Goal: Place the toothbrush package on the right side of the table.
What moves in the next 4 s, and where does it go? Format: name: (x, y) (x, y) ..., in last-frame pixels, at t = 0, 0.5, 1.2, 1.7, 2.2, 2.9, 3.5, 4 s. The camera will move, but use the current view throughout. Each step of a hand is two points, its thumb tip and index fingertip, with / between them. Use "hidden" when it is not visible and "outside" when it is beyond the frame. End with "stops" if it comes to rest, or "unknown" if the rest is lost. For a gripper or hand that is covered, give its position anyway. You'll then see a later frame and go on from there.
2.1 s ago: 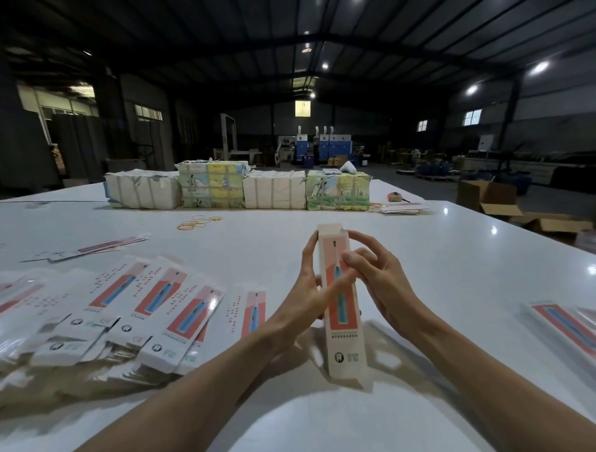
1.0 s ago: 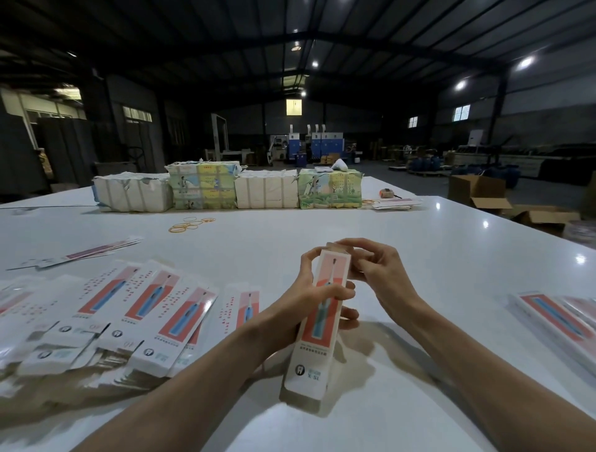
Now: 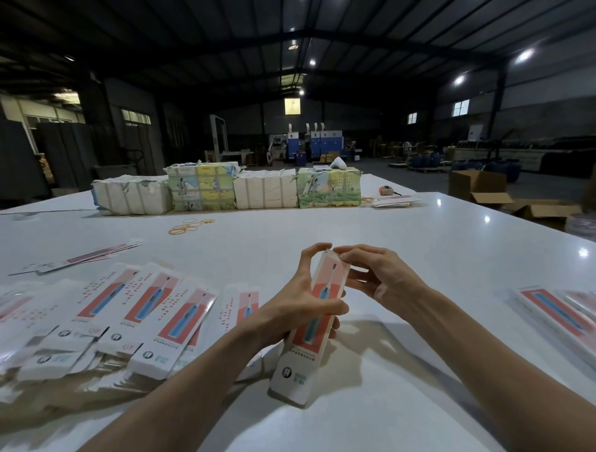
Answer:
white and pink toothbrush package: (313, 323) (310, 327) (331, 320) (335, 326) (338, 327) (340, 331) (350, 312) (526, 334)
left hand: (350, 306)/(329, 245) (349, 307)/(330, 249) (324, 254)/(319, 254) (314, 254)/(315, 260) (320, 261)/(316, 267) (320, 264)/(320, 271) (310, 261)/(307, 268) (325, 286)/(337, 282)
right hand: (342, 256)/(335, 254) (343, 258)/(334, 257) (336, 252)/(328, 255) (333, 255)/(325, 261) (333, 256)/(325, 265) (333, 261)/(325, 269) (303, 288)/(319, 266) (486, 318)/(483, 289)

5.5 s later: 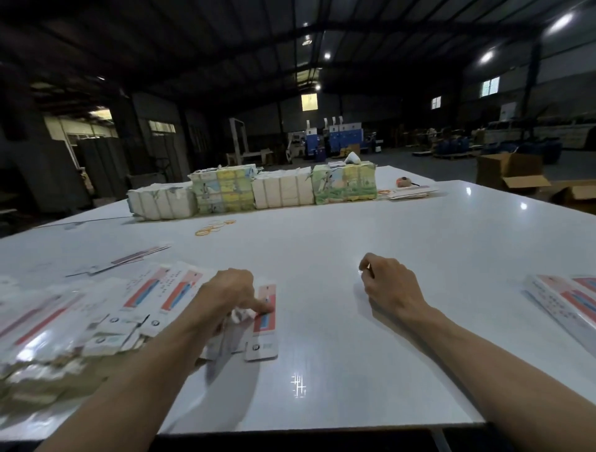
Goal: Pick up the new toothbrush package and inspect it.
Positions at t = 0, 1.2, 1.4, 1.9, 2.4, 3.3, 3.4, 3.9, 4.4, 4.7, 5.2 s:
white and pink toothbrush package: (233, 315) (337, 292) (331, 294) (323, 298) (312, 287) (317, 297) (316, 300) (323, 307) (315, 308) (309, 309) (310, 311)
left hand: (271, 307)/(241, 297) (330, 250)/(361, 267) (327, 251)/(357, 268) (333, 248)/(370, 284) (328, 245)/(347, 270) (366, 278)/(330, 230) (365, 282)/(331, 235) (368, 292)/(346, 245) (368, 293)/(346, 245) (367, 297)/(345, 244) (367, 300)/(348, 244)
right hand: (371, 268)/(365, 269) (357, 247)/(357, 233) (354, 250)/(353, 241) (361, 240)/(356, 248) (353, 238)/(353, 226) (348, 243)/(347, 230) (347, 245)/(345, 237) (365, 243)/(353, 244) (369, 241)/(353, 237) (363, 244)/(356, 242) (366, 248)/(354, 245)

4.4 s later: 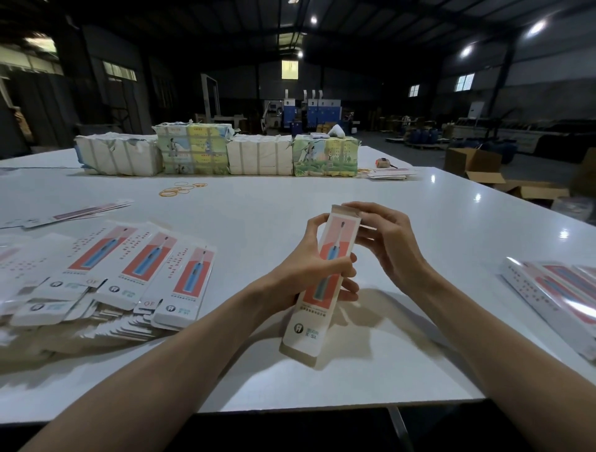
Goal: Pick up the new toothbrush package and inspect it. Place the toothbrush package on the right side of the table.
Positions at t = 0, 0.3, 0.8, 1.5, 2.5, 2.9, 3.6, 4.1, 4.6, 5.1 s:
white and pink toothbrush package: (325, 280) (321, 280) (327, 283) (313, 284) (548, 304) (524, 285) stops
white and pink toothbrush package: (186, 281) (186, 281) (186, 281) (186, 281) (186, 281) (186, 281) (186, 281) (191, 284) (182, 270) (297, 237)
left hand: (357, 268)/(337, 216) (356, 272)/(337, 215) (356, 275)/(341, 215) (352, 265)/(327, 217) (352, 255)/(356, 243) (349, 257)/(358, 258) (294, 256)/(288, 263) (210, 281)/(172, 256) (202, 244)/(181, 240) (288, 208)/(308, 219)
right hand: (362, 214)/(345, 209) (355, 217)/(348, 213) (357, 221)/(346, 217) (345, 224)/(338, 222) (491, 292)/(500, 265) (410, 245)/(414, 228) (352, 244)/(345, 239) (353, 243)/(344, 239) (349, 246)/(337, 246) (350, 231)/(340, 230)

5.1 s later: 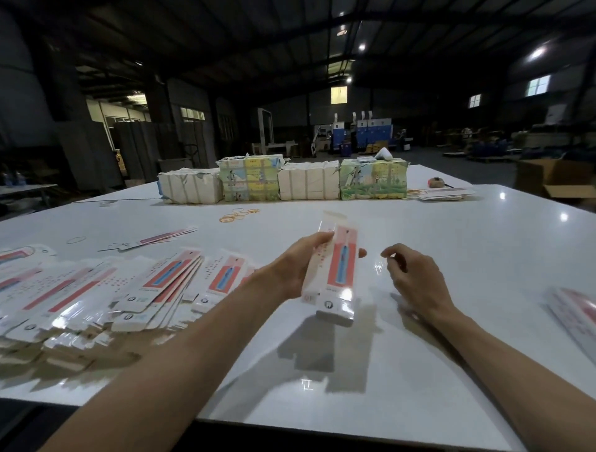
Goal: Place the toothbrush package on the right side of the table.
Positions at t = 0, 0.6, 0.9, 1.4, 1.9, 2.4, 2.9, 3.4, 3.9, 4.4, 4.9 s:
white and pink toothbrush package: (333, 267) (363, 298) (360, 299) (353, 294) (356, 290) (346, 295) (358, 304) (357, 300) (356, 300) (358, 305) (353, 300)
left hand: (330, 236)/(350, 247) (350, 250)/(382, 270) (348, 251)/(374, 273) (360, 247)/(380, 277) (346, 241)/(354, 242) (385, 275)/(357, 230) (396, 286)/(373, 241) (398, 290)/(375, 234) (397, 293)/(377, 229) (398, 299)/(382, 230) (390, 281)/(362, 233)
right hand: (394, 258)/(384, 257) (379, 246)/(374, 240) (370, 249)/(367, 244) (381, 241)/(379, 230) (373, 239)/(377, 223) (373, 243)/(372, 236) (399, 241)/(383, 235) (395, 236)/(386, 232) (397, 241)/(385, 233) (392, 236)/(388, 239) (378, 238)/(374, 233)

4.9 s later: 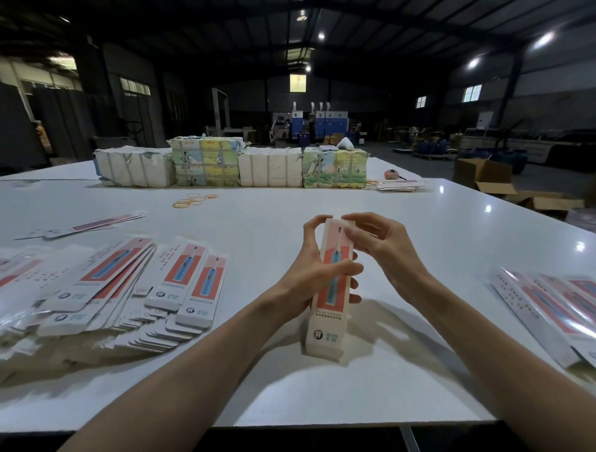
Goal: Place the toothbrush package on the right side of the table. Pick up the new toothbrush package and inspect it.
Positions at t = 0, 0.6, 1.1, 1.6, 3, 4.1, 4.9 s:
white and pink toothbrush package: (332, 286) (345, 281) (438, 282) (565, 312) hidden (548, 306) (548, 306)
white and pink toothbrush package: (176, 271) (176, 271) (176, 271) (176, 271) (163, 276) (223, 223) (347, 281)
left hand: (360, 266)/(333, 219) (327, 227)/(321, 222) (365, 287)/(376, 281) (366, 297)/(381, 299) (202, 272)/(171, 252) (239, 214)/(229, 212) (327, 232)/(358, 251)
right hand: (349, 224)/(344, 219) (338, 238)/(344, 226) (413, 278)/(419, 251) (531, 311)/(532, 276) (380, 257)/(370, 256) (376, 251)/(365, 251) (355, 236)/(354, 230)

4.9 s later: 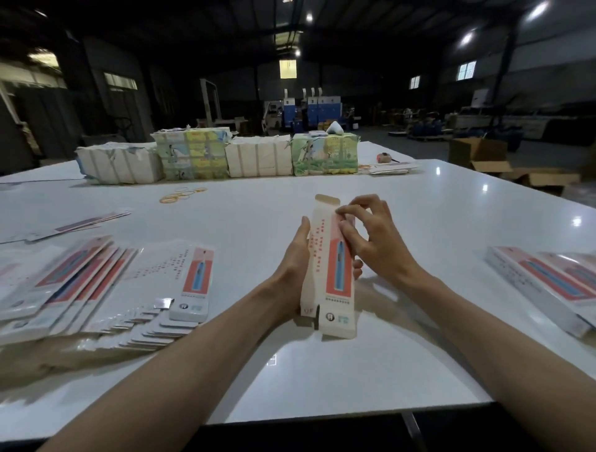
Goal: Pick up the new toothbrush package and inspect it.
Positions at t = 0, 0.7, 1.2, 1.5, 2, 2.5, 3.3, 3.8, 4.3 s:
white and pink toothbrush package: (332, 268) (316, 260) (335, 268) (324, 276) (327, 284) (327, 280) (324, 281) (331, 264) (495, 280)
left hand: (311, 219)/(345, 237) (306, 215)/(337, 232) (347, 218)/(323, 194) (356, 257)/(326, 213) (361, 264)/(340, 220) (362, 267)/(336, 209) (354, 257)/(327, 216) (313, 211)/(307, 214) (358, 263)/(372, 263)
right hand: (341, 222)/(340, 215) (331, 219)/(333, 201) (340, 215)/(339, 198) (338, 218)/(337, 220) (361, 220)/(346, 210) (357, 214)/(349, 211) (346, 221)/(339, 219) (312, 257)/(321, 238) (471, 273)/(473, 260)

